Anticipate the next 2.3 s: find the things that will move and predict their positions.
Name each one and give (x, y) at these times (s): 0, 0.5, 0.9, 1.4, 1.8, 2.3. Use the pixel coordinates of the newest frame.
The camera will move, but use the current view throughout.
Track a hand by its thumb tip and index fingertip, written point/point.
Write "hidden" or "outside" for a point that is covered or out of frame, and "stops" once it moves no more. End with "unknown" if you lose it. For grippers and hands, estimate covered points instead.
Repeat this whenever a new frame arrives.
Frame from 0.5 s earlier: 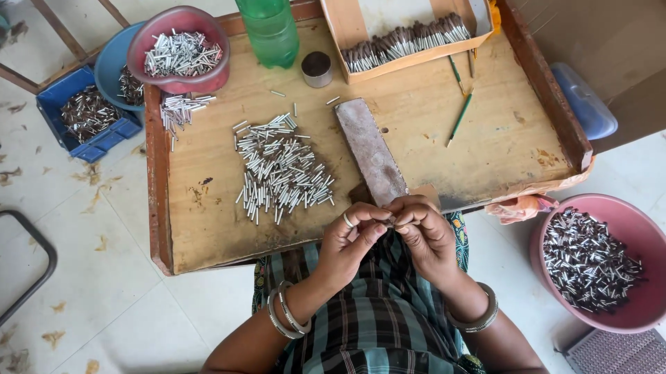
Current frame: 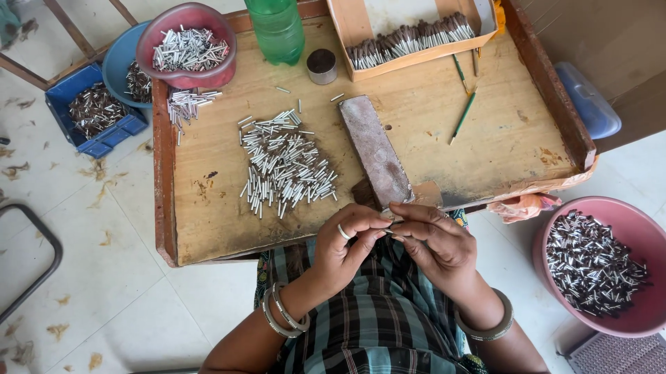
left hand: (381, 231)/(384, 221) (381, 236)/(377, 224) (382, 241)/(375, 223) (376, 237)/(373, 220) (334, 199)/(326, 175) (356, 218)/(358, 180)
right hand: (398, 234)/(396, 227) (391, 249)/(396, 228) (399, 248)/(402, 234) (393, 244)/(396, 235) (376, 214)/(374, 200) (367, 218)/(360, 188)

